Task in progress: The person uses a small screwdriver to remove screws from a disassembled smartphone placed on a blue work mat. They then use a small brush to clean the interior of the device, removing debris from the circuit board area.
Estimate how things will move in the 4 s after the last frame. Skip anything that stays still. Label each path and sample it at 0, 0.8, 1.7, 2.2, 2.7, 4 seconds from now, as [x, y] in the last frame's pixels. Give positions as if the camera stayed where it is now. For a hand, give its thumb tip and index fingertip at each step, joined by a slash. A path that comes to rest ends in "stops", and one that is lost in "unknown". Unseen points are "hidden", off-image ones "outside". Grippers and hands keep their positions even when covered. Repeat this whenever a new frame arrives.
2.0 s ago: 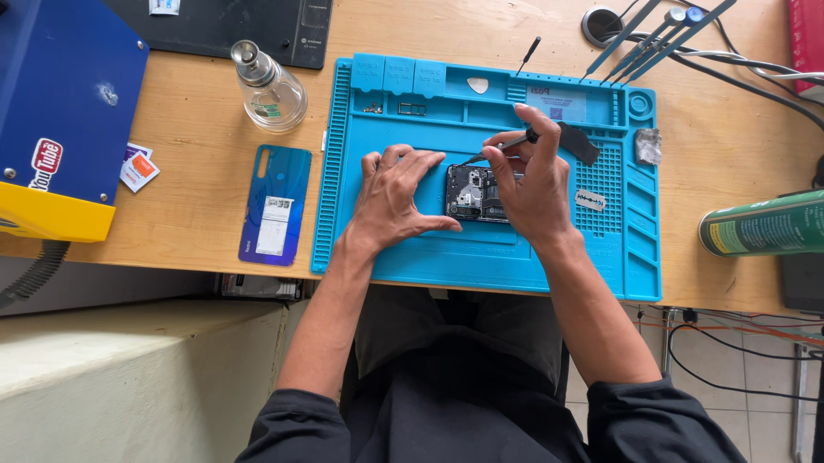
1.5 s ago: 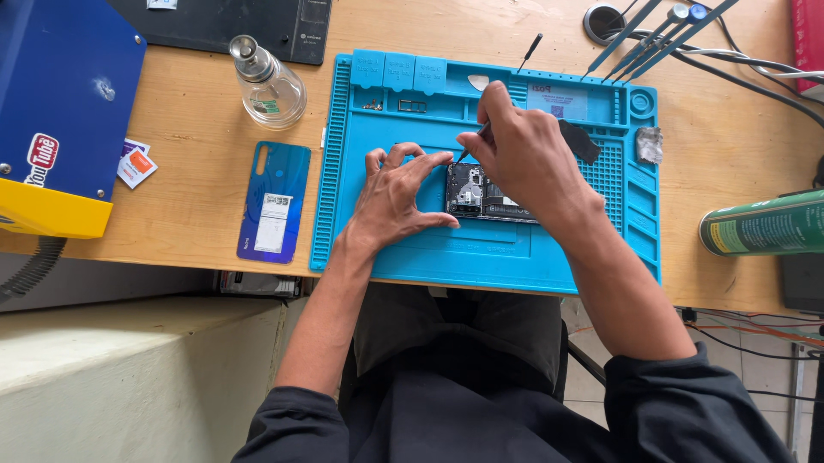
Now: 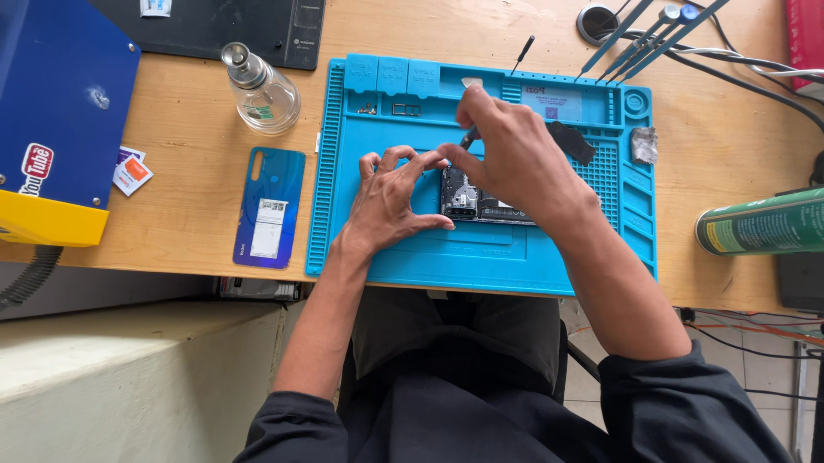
right hand: [447, 149]/[458, 123] [452, 143]/[457, 122] [452, 140]/[475, 111] [453, 140]/[477, 118] [460, 136]/[468, 124] [458, 141]/[461, 123]

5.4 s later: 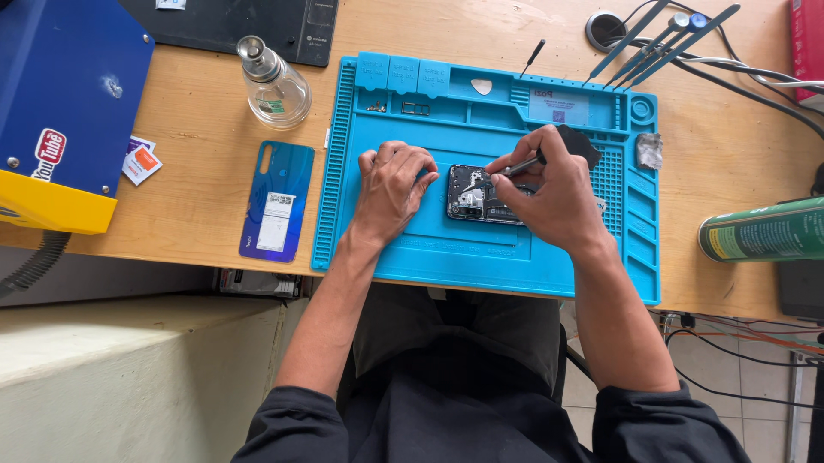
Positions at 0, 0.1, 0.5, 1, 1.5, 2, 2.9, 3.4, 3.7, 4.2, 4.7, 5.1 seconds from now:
small black precision screwdriver: [511, 170] [511, 171] [501, 173] [475, 177] [479, 169] [470, 174] [476, 170] [478, 168] [473, 173] [478, 172] stops
left hand: [438, 173]/[433, 174] [439, 173]/[434, 174] [437, 175]/[434, 177] [436, 179]/[436, 178] [434, 182]/[440, 171] [424, 197]/[443, 167] [443, 219]/[457, 169] [458, 226]/[452, 163] stops
right hand: [493, 187]/[513, 161] [495, 189]/[513, 161] [484, 190]/[497, 165] [462, 184]/[467, 163] [464, 176]/[472, 159] [444, 186]/[461, 161] [461, 181]/[468, 165] [467, 177]/[468, 163] [462, 182]/[460, 164] [461, 180]/[468, 164] [470, 176]/[473, 159] [465, 181]/[471, 159]

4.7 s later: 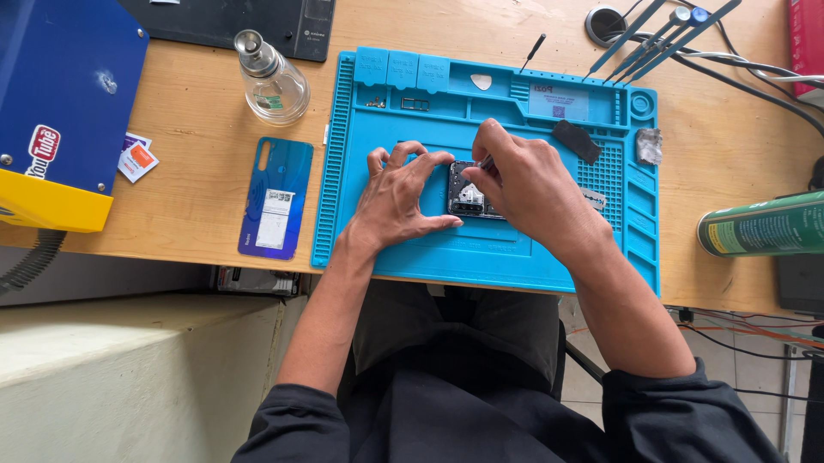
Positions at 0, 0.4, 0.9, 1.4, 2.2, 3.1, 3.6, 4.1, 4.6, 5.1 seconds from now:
right hand: [470, 172]/[474, 155] [466, 177]/[472, 155] [469, 170]/[473, 149] [454, 179]/[469, 146] [473, 179]/[468, 154] [468, 178]/[468, 148] [465, 167]/[471, 140] [470, 174]/[470, 148] [462, 161]/[482, 140] [473, 170]/[474, 149]

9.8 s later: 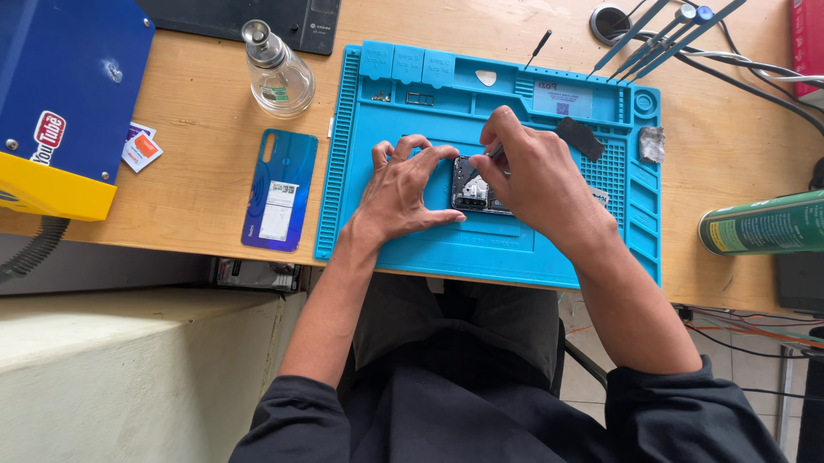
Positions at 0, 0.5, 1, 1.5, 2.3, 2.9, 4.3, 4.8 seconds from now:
small black precision screwdriver: [493, 149] [495, 150] [496, 151] [492, 156] [513, 157] [520, 159] [506, 169] [494, 166]
left hand: [461, 215]/[458, 155] [460, 215]/[457, 154] [461, 216]/[458, 153] [461, 215]/[458, 154] [456, 189]/[460, 175] [453, 187]/[459, 177] [435, 183]/[454, 163] [437, 207]/[461, 160]
right hand: [476, 163]/[482, 142] [474, 159]/[486, 137] [473, 159]/[486, 137] [475, 175]/[479, 147] [493, 174]/[508, 146] [502, 173]/[522, 145] [493, 179]/[529, 130] [477, 177]/[498, 126]

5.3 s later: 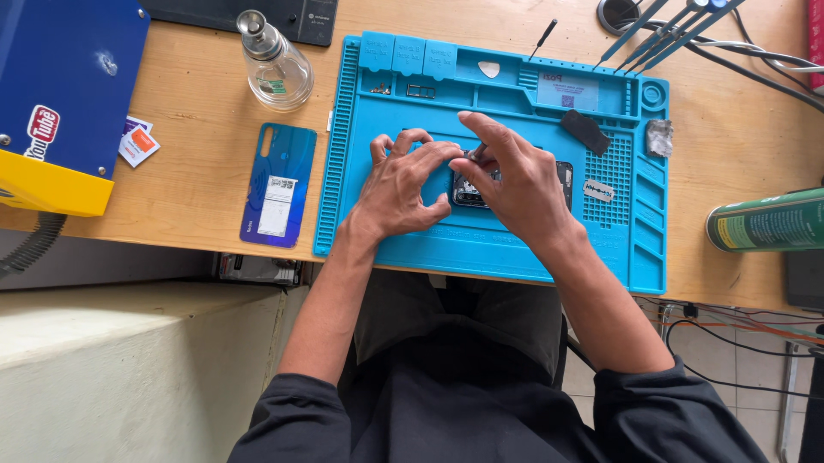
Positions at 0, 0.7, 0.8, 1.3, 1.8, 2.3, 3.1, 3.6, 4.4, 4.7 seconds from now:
left hand: [439, 202]/[462, 154] [443, 203]/[462, 156] [442, 202]/[462, 156] [442, 202]/[462, 156] [445, 206]/[463, 158] [453, 207]/[462, 160] stops
right hand: [456, 163]/[465, 110] [450, 164]/[450, 117] [454, 164]/[451, 118] [460, 168]/[454, 120] [453, 162]/[454, 126] [456, 165]/[453, 152] [465, 169]/[458, 152] [457, 162]/[458, 150] [457, 164]/[463, 147] [456, 149]/[469, 132]

